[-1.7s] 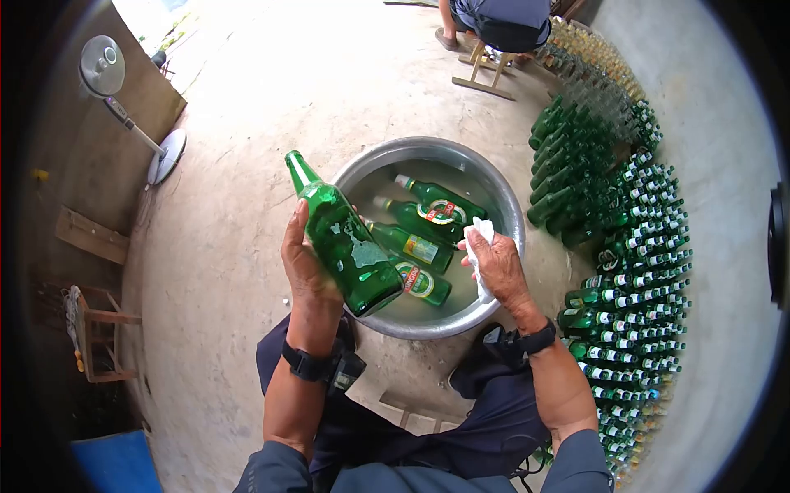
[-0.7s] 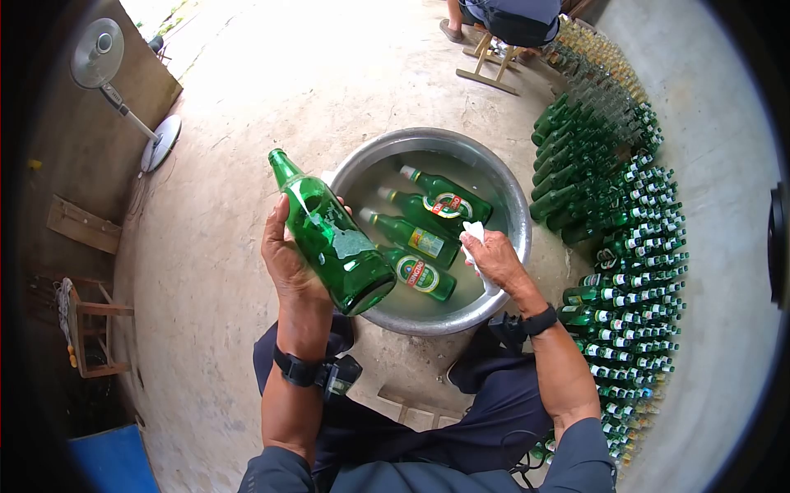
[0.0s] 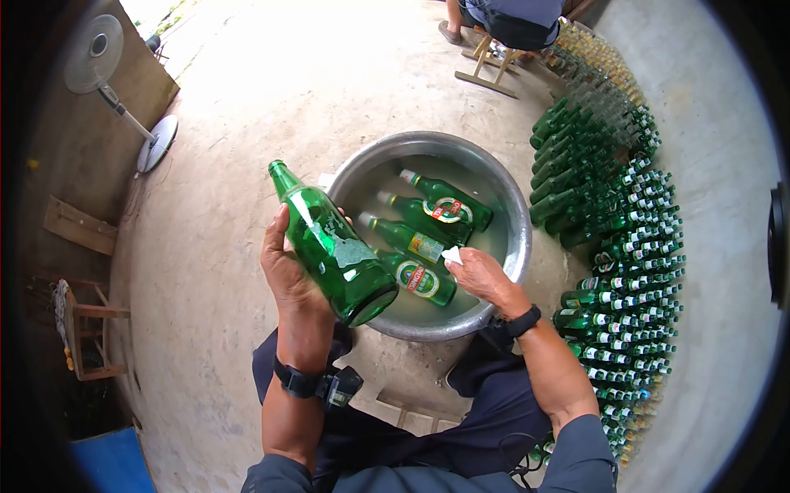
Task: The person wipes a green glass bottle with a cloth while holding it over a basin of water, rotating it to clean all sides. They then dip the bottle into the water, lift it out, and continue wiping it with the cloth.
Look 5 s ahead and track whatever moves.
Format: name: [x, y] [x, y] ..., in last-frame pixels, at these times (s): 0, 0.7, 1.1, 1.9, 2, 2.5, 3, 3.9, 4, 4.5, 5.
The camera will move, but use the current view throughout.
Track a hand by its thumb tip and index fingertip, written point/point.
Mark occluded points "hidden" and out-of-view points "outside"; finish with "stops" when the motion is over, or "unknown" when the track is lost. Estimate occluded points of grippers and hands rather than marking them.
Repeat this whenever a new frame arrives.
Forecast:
green glass bottle: [336, 253] [344, 256] [360, 257] [394, 251] [401, 248] [413, 252] [399, 249] [397, 257] [399, 257] [412, 258] [412, 259]
white cloth: [453, 256] [447, 247] [449, 245] [443, 284] [446, 283] [458, 268] [455, 282] [445, 287] [445, 285] [461, 299] [454, 296]
left hand: [281, 204]/[318, 200] [290, 208]/[325, 201] [310, 211]/[342, 205] [382, 215]/[383, 208] [389, 212]/[388, 205] [403, 218]/[402, 212] [390, 211]/[397, 208] [376, 218]/[393, 216] [378, 218]/[393, 216] [388, 214]/[412, 213] [397, 221]/[410, 220]
right hand: [449, 264]/[455, 264] [444, 250]/[448, 246] [442, 245]/[448, 243] [430, 293]/[436, 255] [432, 293]/[432, 260] [440, 251]/[440, 281] [455, 268]/[434, 253] [430, 262]/[431, 281] [431, 258]/[439, 289] [445, 294]/[434, 291] [433, 262]/[450, 293]

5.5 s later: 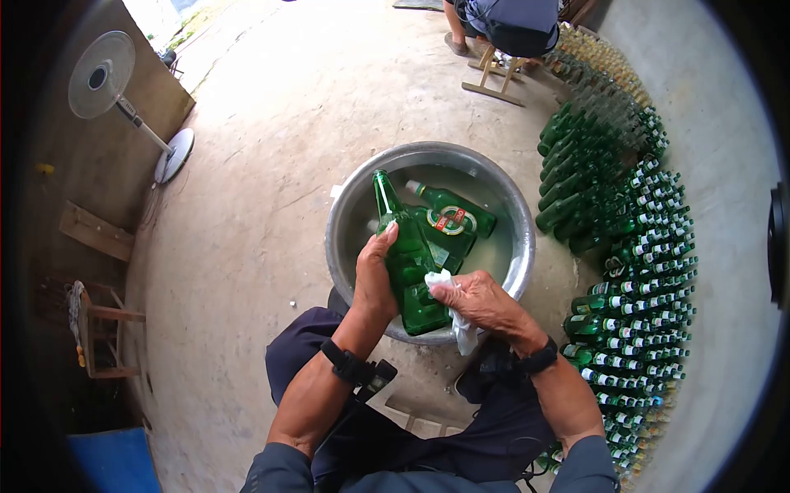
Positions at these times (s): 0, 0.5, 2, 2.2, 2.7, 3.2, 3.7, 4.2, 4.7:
left hand: [396, 221]/[410, 222] [395, 223]/[406, 225] [402, 229]/[410, 232] [400, 224]/[410, 223] [401, 229]/[411, 229] [405, 229]/[415, 231] [412, 233]/[418, 232] stops
right hand: [431, 285]/[438, 304] [426, 279]/[432, 297] [433, 254]/[455, 291] [434, 273]/[448, 302] [431, 257]/[457, 291] [428, 279]/[449, 307] [433, 248]/[452, 290] [430, 261]/[441, 290] [429, 261]/[440, 286]

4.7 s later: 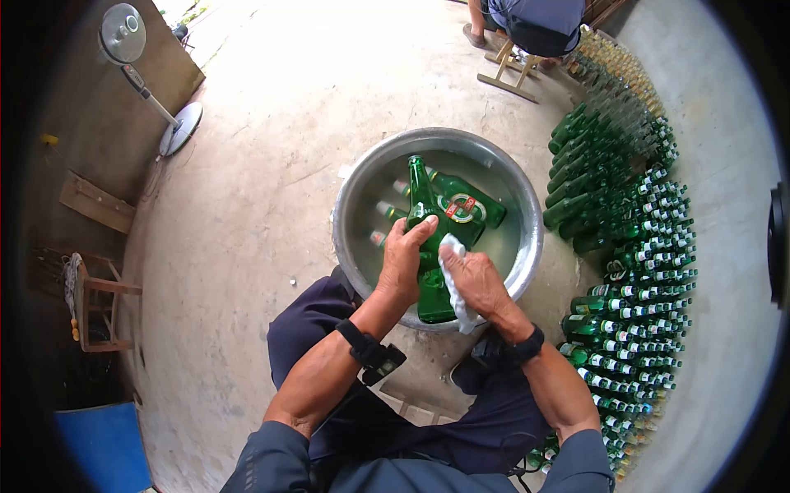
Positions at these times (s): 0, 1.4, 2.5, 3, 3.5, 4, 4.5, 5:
left hand: [429, 216]/[431, 217] [430, 219]/[428, 223] [445, 220]/[444, 219] [438, 211]/[446, 210] [430, 203]/[437, 206] [431, 208]/[445, 212] [432, 207]/[438, 215] [438, 214]/[440, 217]
right hand: [442, 245]/[449, 272] [436, 257]/[441, 272] [458, 236]/[461, 263] [438, 287]/[445, 263] [465, 229]/[457, 264] [452, 253]/[449, 261] [461, 230]/[463, 265] [445, 255]/[447, 265]

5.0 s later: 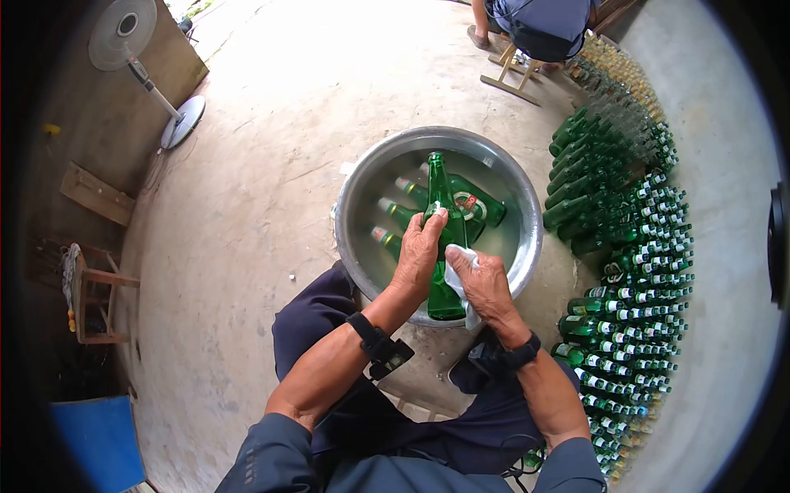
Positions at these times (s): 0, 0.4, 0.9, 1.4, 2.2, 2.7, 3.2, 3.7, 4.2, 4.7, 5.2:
green glass bottle: [447, 242] [443, 243] [444, 244] [445, 241] [447, 244] [450, 243] [451, 247] [452, 244] [477, 250] [470, 247] [461, 241]
white cloth: [459, 274] [459, 266] [458, 273] [456, 274] [475, 273] [480, 271] [475, 268] [463, 268] [480, 255] [495, 261] [471, 265]
left hand: [441, 209]/[443, 212] [438, 206]/[437, 215] [430, 205]/[431, 213] [438, 201]/[441, 209] [446, 204]/[446, 213] [443, 204]/[458, 209] [442, 209]/[458, 214] [446, 206]/[460, 208] [467, 206]/[481, 211] [457, 202]/[479, 213] [449, 201]/[467, 207]
right hand: [447, 250]/[448, 260] [450, 234]/[454, 262] [443, 257]/[445, 254] [444, 266]/[450, 254] [472, 239]/[468, 266] [474, 244]/[471, 263] [471, 234]/[471, 253] [456, 256]/[465, 261] [487, 220]/[471, 231] [494, 225]/[479, 241] [460, 259]/[471, 259]

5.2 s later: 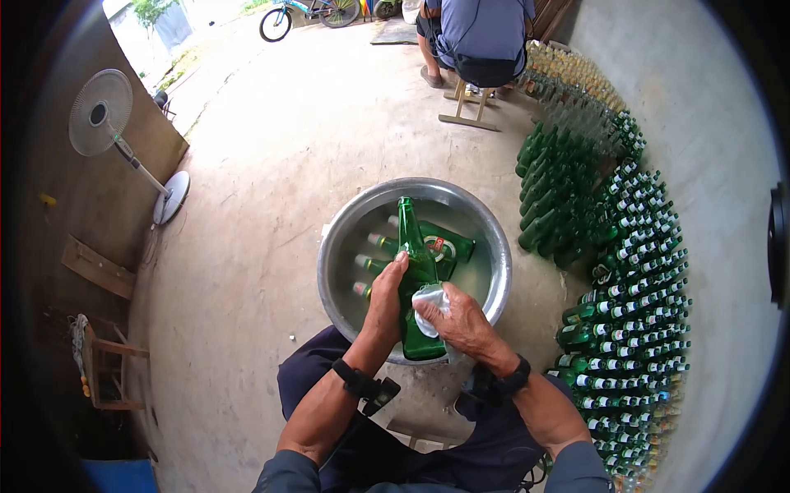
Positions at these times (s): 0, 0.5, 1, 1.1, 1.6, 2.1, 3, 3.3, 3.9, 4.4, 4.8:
white cloth: [430, 304] [434, 302] [438, 287] [439, 287] [437, 300] [447, 298] [436, 322] [436, 312] [437, 313] [433, 311] [441, 305]
left hand: [399, 253]/[419, 254] [396, 249]/[417, 255] [405, 257]/[413, 262] [406, 257]/[415, 266] [417, 256]/[422, 261] [415, 260]/[421, 258] [391, 255]/[407, 254] [394, 258]/[403, 258] stops
right hand: [415, 301]/[432, 298] [424, 286]/[423, 295] [434, 261]/[441, 291] [434, 264]/[440, 290] [426, 282]/[436, 292] [439, 269]/[442, 294] [419, 303]/[418, 285] [425, 288]/[428, 306] [427, 294]/[428, 305] [416, 294]/[417, 303] [429, 278]/[438, 308]

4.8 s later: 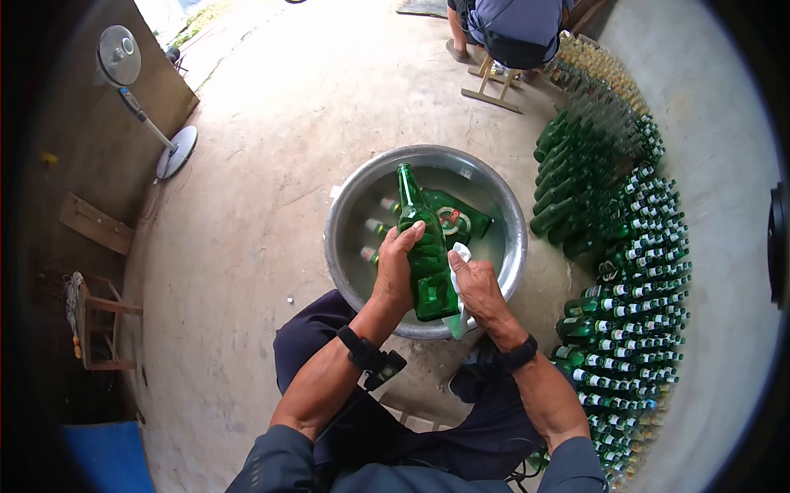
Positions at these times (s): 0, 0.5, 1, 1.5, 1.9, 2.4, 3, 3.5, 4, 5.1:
green glass bottle: [426, 251] [424, 245] [426, 246] [430, 247] [433, 248] [435, 251] [434, 249] [438, 258] [443, 261] [437, 257]
white cloth: [459, 279] [454, 295] [460, 293] [456, 285] [464, 280] [458, 283] [458, 294] [463, 288] [468, 284] [459, 276]
left hand: [419, 222]/[423, 223] [413, 218]/[428, 220] [413, 215]/[427, 218] [420, 219]/[437, 221] [427, 215]/[442, 218] [423, 218]/[442, 221] [419, 217]/[441, 219] [429, 223]/[448, 224] [432, 231]/[447, 235] [434, 231]/[437, 227]
right hand: [450, 249]/[454, 282] [441, 275]/[437, 277] [452, 252]/[446, 277] [446, 255]/[446, 279] [457, 244]/[459, 283] [452, 257]/[446, 265] [441, 278]/[441, 276] [449, 255]/[449, 282] [458, 240]/[464, 281] [449, 236]/[459, 272]

